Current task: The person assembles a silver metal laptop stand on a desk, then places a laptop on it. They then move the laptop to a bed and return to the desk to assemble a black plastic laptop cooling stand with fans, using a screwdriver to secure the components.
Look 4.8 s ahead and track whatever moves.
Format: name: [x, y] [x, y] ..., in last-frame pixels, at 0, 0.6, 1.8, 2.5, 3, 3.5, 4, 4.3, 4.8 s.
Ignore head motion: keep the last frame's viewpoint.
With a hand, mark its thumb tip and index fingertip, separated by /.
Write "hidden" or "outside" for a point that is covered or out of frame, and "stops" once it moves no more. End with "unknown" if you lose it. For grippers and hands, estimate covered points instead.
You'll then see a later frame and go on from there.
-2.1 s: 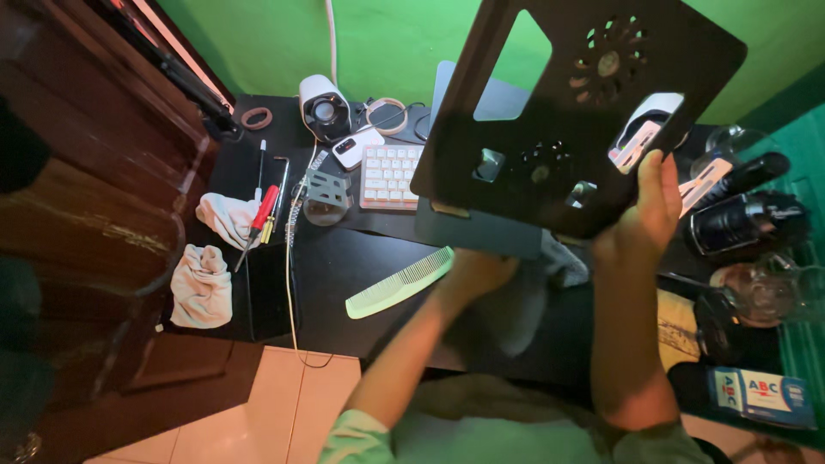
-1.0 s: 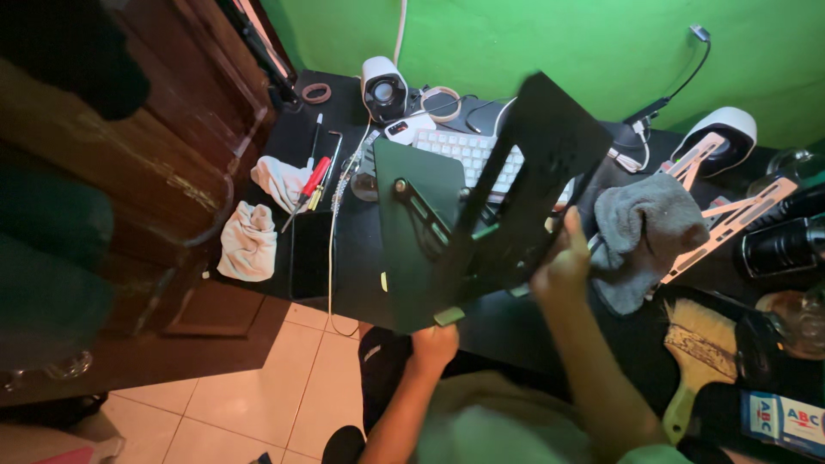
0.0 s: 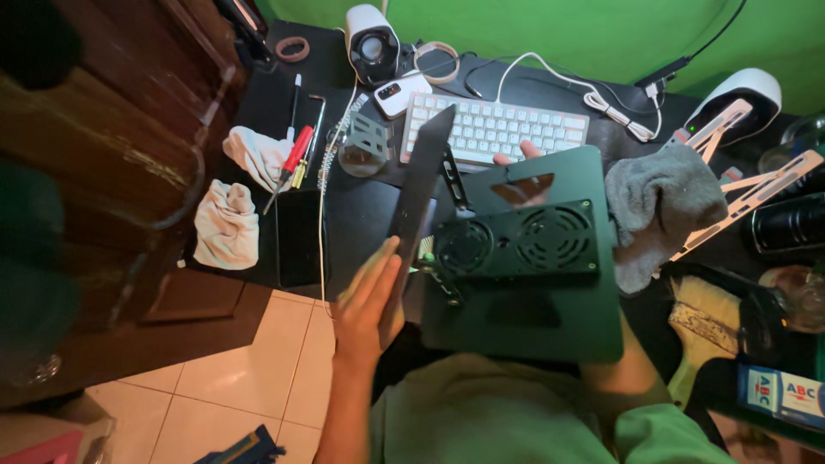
black laptop cooling stand with fans: [490, 245] [462, 244] [442, 252] [431, 241] [428, 240] [492, 238] [470, 257] [457, 256] [451, 239]
light green comb: [423, 253] hidden hidden hidden hidden [396, 278] [310, 300] [303, 280] [293, 188]
left hand: [391, 283]/[395, 255] [391, 280]/[422, 261] [397, 287]/[406, 264] [361, 315]/[342, 295] [329, 299]/[326, 288] [398, 286]/[388, 262] [314, 346]/[308, 340] [319, 316]/[316, 307] [310, 227]/[307, 210]
right hand: [583, 179]/[532, 148] [542, 206]/[520, 203] [521, 232]/[537, 247] [429, 301]/[430, 235] [438, 297]/[426, 236] [477, 314]/[474, 263] [457, 323]/[461, 259] [443, 312]/[456, 250] [424, 301]/[447, 238]

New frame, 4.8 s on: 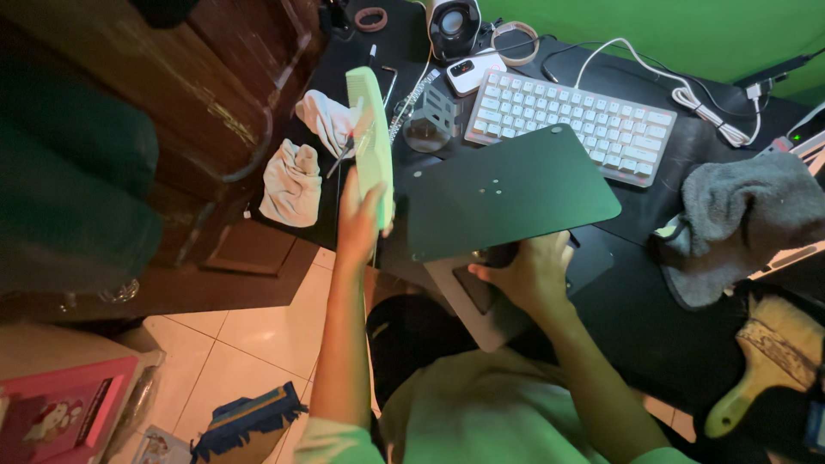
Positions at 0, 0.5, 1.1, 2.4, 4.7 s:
black laptop cooling stand with fans: [512, 217] [492, 201] [493, 165] [557, 207] [557, 207]
light green comb: [371, 146] [396, 79] [410, 63] stops
small yellow screwdriver: [368, 149] [368, 149] [368, 149] [331, 232] hidden
left hand: [381, 183]/[379, 168] [402, 111]/[392, 97] [377, 91]/[376, 93] [347, 237]/[331, 232] outside
right hand: [474, 272]/[508, 215] [463, 263]/[497, 207] [478, 248]/[490, 219] [583, 262]/[578, 245] outside

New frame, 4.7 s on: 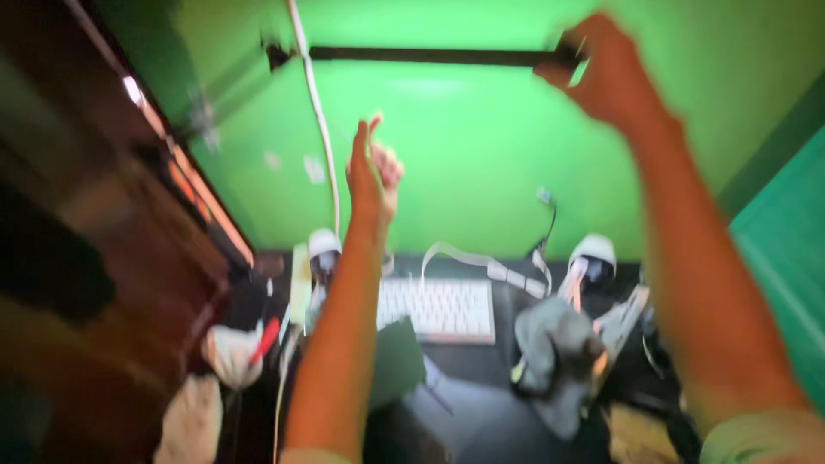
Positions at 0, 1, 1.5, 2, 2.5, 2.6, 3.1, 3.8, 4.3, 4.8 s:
small yellow screwdriver: hidden hidden hidden [480, 433] [524, 441] [536, 427] [500, 400] [488, 395] [474, 398] [480, 354]
black swing-arm bar lamp: [438, 57] [415, 79] hidden hidden hidden hidden hidden hidden hidden hidden
left hand: [358, 123]/[374, 117] [293, 60]/[317, 115] unknown
right hand: [536, 81]/[547, 53] [523, 97]/[528, 80] unknown

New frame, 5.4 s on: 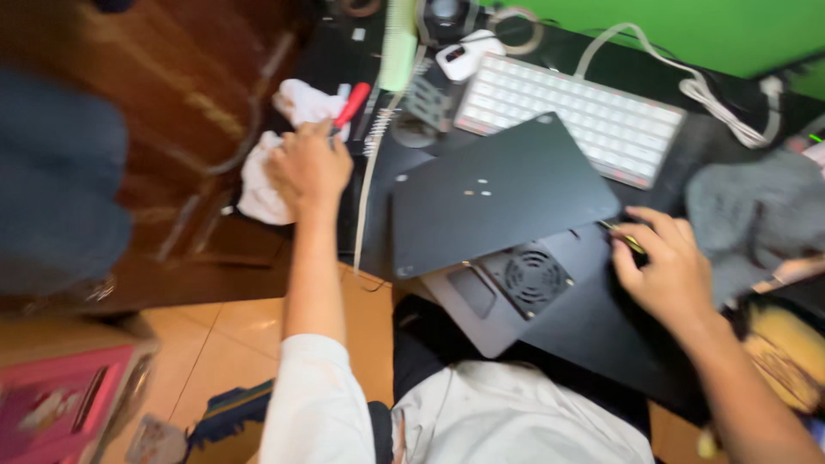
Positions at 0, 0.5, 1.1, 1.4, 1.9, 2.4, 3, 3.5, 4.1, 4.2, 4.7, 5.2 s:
small yellow screwdriver: [627, 238] [610, 250] stops
red-handled screwdriver: [348, 110] [330, 82] [630, 320] [629, 294] [618, 288] [609, 282] [593, 281] [587, 281] [585, 288] [586, 289] [597, 285] [611, 278]
left hand: [339, 141]/[329, 125] [323, 132]/[311, 110] [588, 340]/[593, 303] [558, 324]/[559, 265] [556, 316]/[562, 277] [553, 309]/[577, 286] [540, 289]/[567, 287] [569, 300]/[589, 282] [577, 306]/[581, 292] [577, 307]/[582, 290] [554, 285]/[578, 277] [554, 310]/[560, 290]
right hand: [619, 246]/[618, 235] [646, 264]/[663, 238] [626, 331]/[643, 314] [632, 301]/[648, 291] [623, 303]/[637, 288] [596, 296]/[620, 285] [597, 295]/[621, 288] [587, 293]/[609, 284] [598, 306]/[610, 294] [599, 305]/[613, 292] [610, 299]/[624, 281] [606, 304]/[611, 276]

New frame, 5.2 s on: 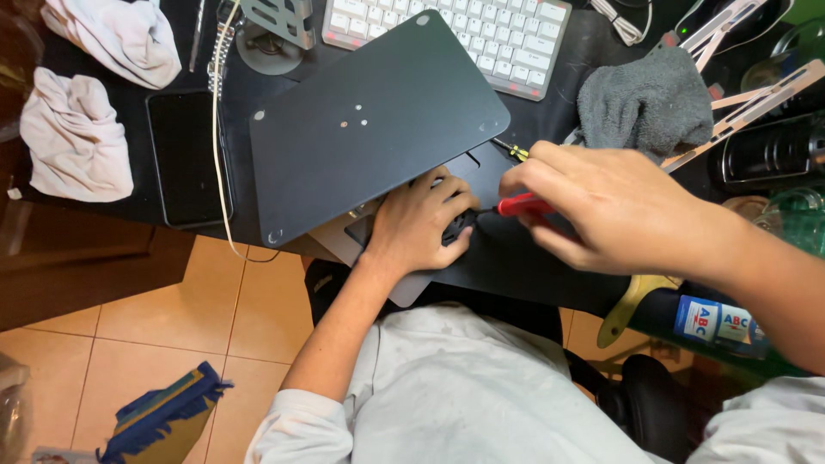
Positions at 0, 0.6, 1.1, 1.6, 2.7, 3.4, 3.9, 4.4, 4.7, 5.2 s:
red-handled screwdriver: [518, 205] [520, 205] [522, 210] [526, 206] [502, 221] [497, 215] [497, 218] [520, 206] [526, 197] [556, 205]
left hand: [467, 233]/[471, 209] [465, 231]/[479, 191] [465, 231]/[477, 193] [465, 232]/[476, 197] [466, 237]/[476, 175] [464, 234]/[476, 174] [463, 233]/[475, 174] [463, 233]/[475, 174] [466, 228]/[477, 173] [446, 253]/[450, 214]
right hand: [517, 228]/[520, 194] [514, 216]/[516, 190] [520, 231]/[518, 195] [528, 222]/[536, 190] [480, 224]/[484, 213] [478, 220]/[483, 207] [476, 217]/[484, 210] [498, 213]/[499, 202] [508, 204]/[509, 195] [567, 182]/[551, 197]

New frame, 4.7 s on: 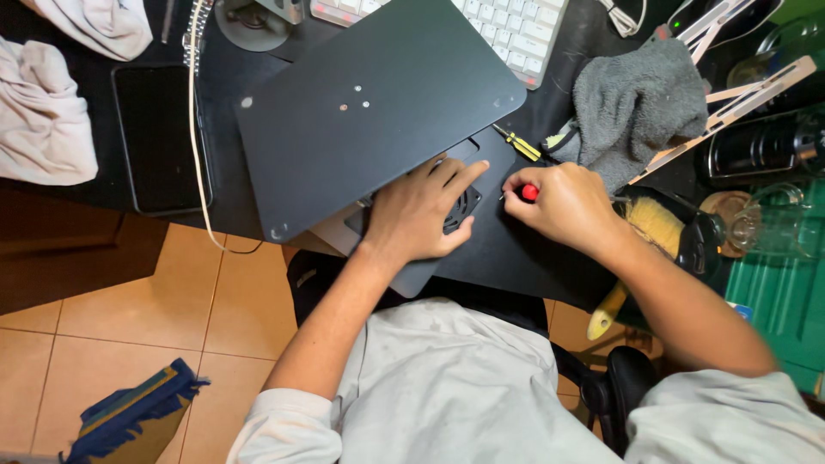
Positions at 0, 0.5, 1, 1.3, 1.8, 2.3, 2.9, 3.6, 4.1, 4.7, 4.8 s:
red-handled screwdriver: [528, 192] [564, 200] [513, 232] [510, 233] [501, 234] [496, 236] [487, 239] [477, 240] [475, 237] [478, 234] [471, 236]
left hand: [468, 221]/[481, 165] [446, 245]/[453, 206] [432, 248]/[439, 224] [431, 246]/[435, 226] [431, 244]/[433, 228] [430, 243]/[433, 230] [431, 244]/[434, 231] [430, 248]/[440, 227] stops
right hand: [510, 198]/[512, 189] [579, 177]/[558, 192] [522, 226]/[517, 224] [512, 228]/[513, 224] [487, 237]/[503, 226] [476, 236]/[503, 225] [480, 257]/[524, 236] [481, 258]/[501, 232] [481, 247]/[496, 222] [473, 246]/[489, 226] [475, 243]/[489, 219]

